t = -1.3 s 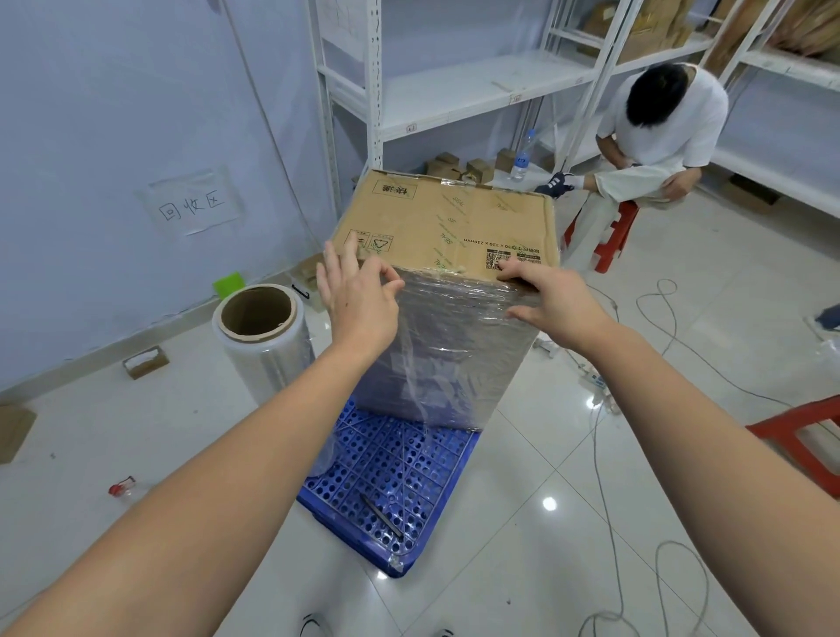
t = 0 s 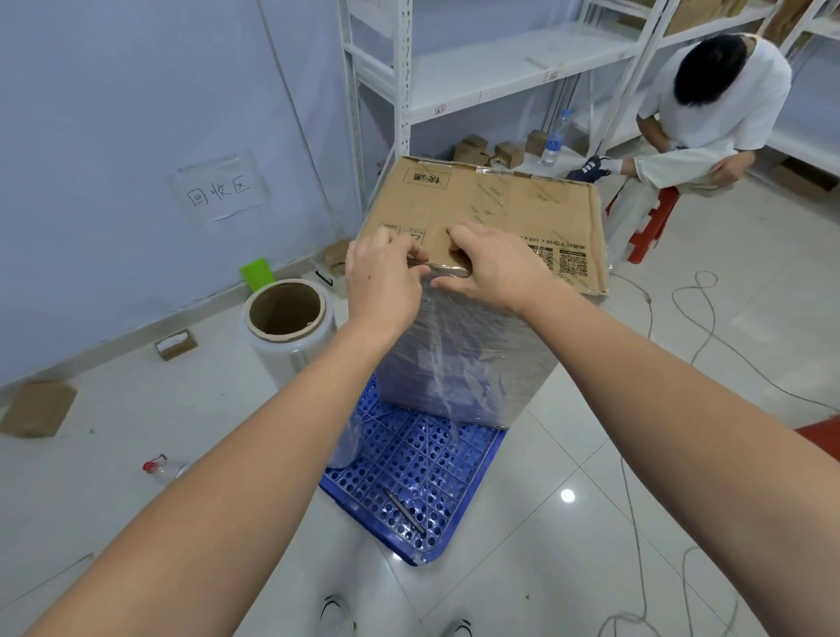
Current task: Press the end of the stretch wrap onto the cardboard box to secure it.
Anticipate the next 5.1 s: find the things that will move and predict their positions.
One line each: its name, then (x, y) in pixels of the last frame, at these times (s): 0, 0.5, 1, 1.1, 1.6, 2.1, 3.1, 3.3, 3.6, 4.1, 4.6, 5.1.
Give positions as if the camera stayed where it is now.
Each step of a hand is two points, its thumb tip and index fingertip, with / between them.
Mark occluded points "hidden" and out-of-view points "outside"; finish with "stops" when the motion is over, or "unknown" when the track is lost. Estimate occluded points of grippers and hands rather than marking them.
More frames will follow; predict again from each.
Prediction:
left hand: (425, 261)/(422, 253) (438, 349)/(417, 342) (427, 344)/(421, 360) (425, 339)/(413, 360) (442, 382)/(412, 399) (428, 372)/(411, 392) (436, 403)/(426, 420) (450, 407)/(423, 422) (436, 404)/(431, 421) (411, 411)/(411, 421) (390, 384)/(416, 395) (407, 413)/(415, 426)

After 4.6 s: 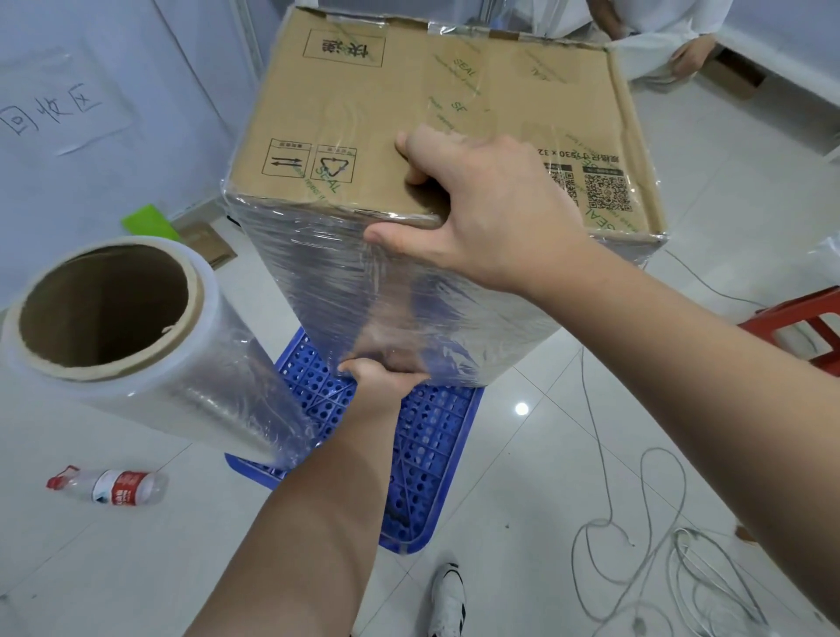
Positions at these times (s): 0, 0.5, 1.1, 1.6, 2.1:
left hand: (341, 359)/(376, 364) (368, 392)/(380, 403) (329, 343)/(379, 353) (295, 211)/(339, 178) (358, 198)/(351, 135)
right hand: (368, 225)/(414, 169) (368, 220)/(418, 176) (372, 226)/(428, 190) (370, 222)/(419, 178) (377, 232)/(423, 193)

